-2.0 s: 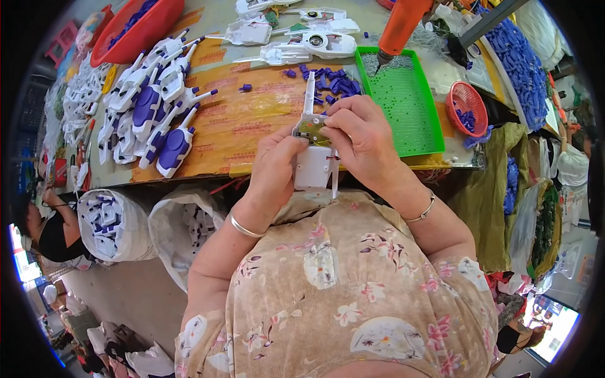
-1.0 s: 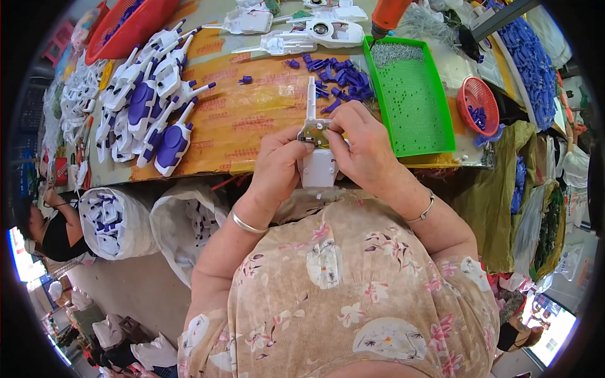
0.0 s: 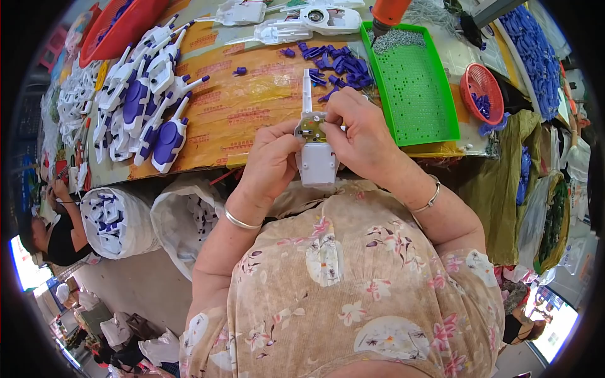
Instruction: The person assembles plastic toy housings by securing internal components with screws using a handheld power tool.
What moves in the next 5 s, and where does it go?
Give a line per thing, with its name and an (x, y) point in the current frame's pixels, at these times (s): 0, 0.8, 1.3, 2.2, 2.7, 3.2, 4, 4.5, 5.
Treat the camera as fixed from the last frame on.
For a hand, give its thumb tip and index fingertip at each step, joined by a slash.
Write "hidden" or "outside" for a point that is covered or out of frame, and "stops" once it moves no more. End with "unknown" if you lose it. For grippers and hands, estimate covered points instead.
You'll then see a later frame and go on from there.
white toy housing with circuit board: (316, 146) (309, 137) (302, 126) (302, 134) (312, 135) (313, 136) (319, 137) (326, 137) (326, 136)
white toy cover with speaker: hidden (344, 116) (342, 106) (338, 113) (347, 113) (346, 114) (350, 112) (351, 129) (351, 129)
orange electric screwdriver: (389, 11) (389, 11) (389, 11) (432, 19) (464, 37) (458, 38) (480, 48) (447, 71) (437, 75)
left hand: (301, 141)/(321, 123) (300, 131)/(315, 109) (294, 120)/(307, 97) (293, 126)/(304, 104) (305, 129)/(317, 109) (304, 129)/(316, 109) (313, 130)/(323, 109) (320, 127)/(332, 107) (322, 123)/(336, 112)
right hand: (330, 126)/(336, 119) (428, 2)/outside (331, 140)/(330, 96) (396, 37)/(399, 13) (418, 38)/(429, 43) (416, 37)/(428, 41) (434, 43)/(438, 40) (349, 103)/(374, 68) (341, 107)/(372, 66)

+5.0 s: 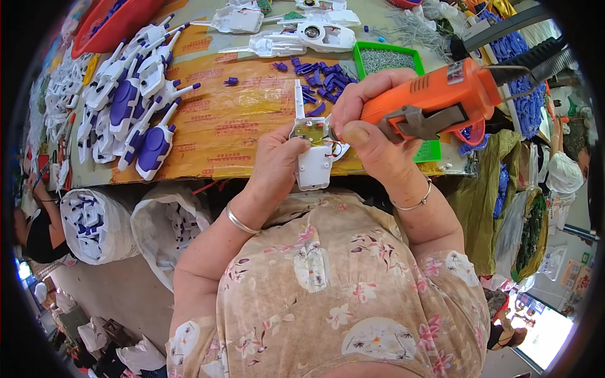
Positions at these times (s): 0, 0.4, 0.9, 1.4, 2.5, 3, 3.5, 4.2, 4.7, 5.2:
white toy housing with circuit board: (313, 153) (313, 154) (308, 149) (298, 147) (297, 149) (300, 149) (301, 151) (298, 154) stops
white toy cover with speaker: (337, 147) (337, 150) (338, 131) (335, 117) (335, 115) (335, 113) (330, 112) (331, 113) (342, 122) (343, 123)
orange electric screwdriver: (427, 104) (423, 110) (438, 80) (415, 13) stops
left hand: (310, 140)/(323, 130) (308, 145)/(321, 126) (304, 143)/(318, 122) (294, 140)/(304, 116) (282, 136)/(281, 118) (284, 134)/(280, 113) (281, 133)/(289, 116) (281, 131)/(283, 127) (277, 136)/(278, 133) (280, 138)/(280, 122)
right hand: (337, 132)/(367, 92) (328, 124)/(357, 102) (374, 115)/(382, 72) (313, 141)/(319, 112) (311, 135)/(311, 118) (312, 134)/(310, 118) (310, 137)/(309, 120) (307, 139)/(305, 123) (306, 143)/(303, 129) unknown

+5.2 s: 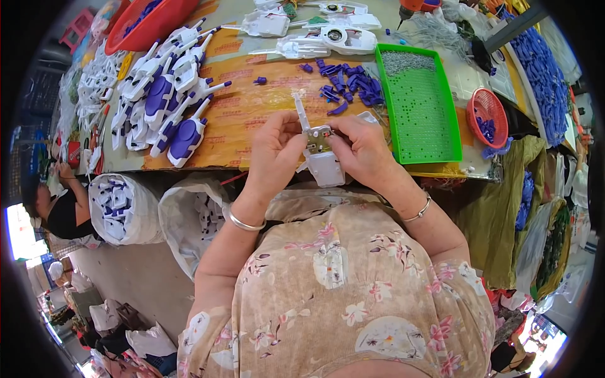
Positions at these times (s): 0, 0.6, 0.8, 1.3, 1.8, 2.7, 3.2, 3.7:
white toy housing with circuit board: (321, 154) (321, 155) (321, 155) (323, 158) (321, 151) (288, 151) (281, 159) (285, 161)
white toy cover with speaker: (365, 121) (367, 124) (368, 124) (367, 122) (366, 118) (340, 134) (333, 138) (336, 135)
left hand: (304, 134)/(305, 119) (305, 134)/(303, 120) (304, 135)/(303, 121) (305, 135)/(305, 126) (304, 130)/(309, 123) (271, 122)/(280, 118) (267, 127)/(276, 123) (270, 130)/(280, 126)

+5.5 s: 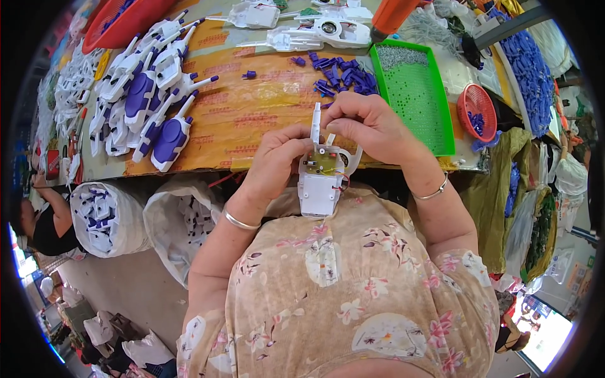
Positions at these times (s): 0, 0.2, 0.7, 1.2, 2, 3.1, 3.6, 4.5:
white toy housing with circuit board: (320, 179) (322, 179) (322, 179) (322, 179) (319, 181) (310, 168) stops
white toy cover with speaker: (346, 154) (346, 157) (346, 158) (347, 159) (343, 158) (342, 141) stops
orange electric screwdriver: (394, 15) (394, 15) (394, 15) (394, 15) (394, 15) (476, 64) (464, 56) (464, 66)
left hand: (310, 143)/(323, 139) (312, 144)/(326, 138) (311, 139)/(325, 138) (313, 136)/(324, 139) (308, 138)/(317, 142) (293, 129)/(300, 134) stops
right hand: (331, 123)/(329, 124) (323, 131)/(324, 129) (322, 120)/(317, 114) (321, 120)/(318, 114) (334, 112)/(336, 96) (452, 78)/(446, 59) (434, 63)/(438, 61) (435, 60)/(438, 64)

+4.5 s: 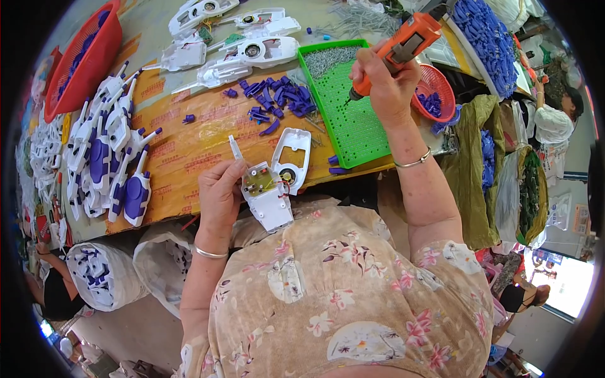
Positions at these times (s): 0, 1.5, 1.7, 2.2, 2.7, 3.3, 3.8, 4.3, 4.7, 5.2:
white toy cover with speaker: (290, 160) (293, 174) (293, 174) (293, 173) (293, 172) (293, 178) (291, 167) (290, 156) (290, 157) (285, 171)
orange electric screwdriver: (401, 50) (287, 87) (291, 86) (290, 106) (310, 103) (302, 107) (300, 117) (339, 46) (302, 44) (302, 44)
left hand: (239, 163)/(247, 165) (249, 159)/(257, 161) (250, 159)/(258, 161) (253, 157)/(261, 159) (253, 159)/(261, 167) (253, 159)/(261, 164) (254, 158)/(262, 165) (252, 169)/(263, 171) (262, 196)/(265, 162) (266, 197)/(265, 168)
right hand: (362, 55)/(368, 57) (216, 158)/(241, 120) (219, 155)/(243, 120) (218, 170)/(241, 159) (239, 199)/(251, 141) (231, 195)/(250, 144) (233, 191)/(240, 139) (333, 101)/(328, 42) (308, 137)/(310, 126) (261, 145)/(258, 131)

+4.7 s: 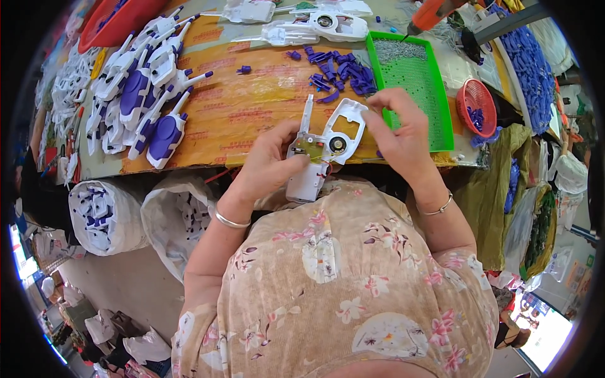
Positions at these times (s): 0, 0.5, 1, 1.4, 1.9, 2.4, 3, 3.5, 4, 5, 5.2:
white toy housing with circuit board: (307, 167) (309, 169) (310, 169) (310, 170) (307, 169) (278, 143) (292, 150) (306, 159) (307, 162) (273, 149) (265, 147)
white toy cover with speaker: (343, 130) (337, 142) (335, 148) (335, 151) (340, 136) (326, 126) (324, 126) (335, 136) (333, 141) (311, 133) (323, 131)
small purple plastic knob: hidden hidden hidden hidden hidden hidden hidden (319, 118) (315, 123) (275, 110) (272, 111)
left hand: (306, 162)/(317, 129) (312, 163)/(317, 134) (311, 160)/(317, 135) (311, 161)/(315, 137) (306, 158)/(313, 137) (268, 130)/(274, 109) (287, 139)/(293, 115) (303, 147)/(310, 127) (303, 147)/(310, 126) (269, 141)/(276, 114) (265, 147)/(271, 114)
right hand: (369, 114)/(373, 104) (321, 110)/(321, 96) (315, 111)/(319, 97) (318, 107)/(321, 99) (335, 98)/(340, 90) (386, 146)/(383, 140) (346, 135)/(340, 131) (325, 115)/(315, 110) (320, 121)/(312, 114) (336, 145)/(332, 140) (350, 146)/(349, 142)

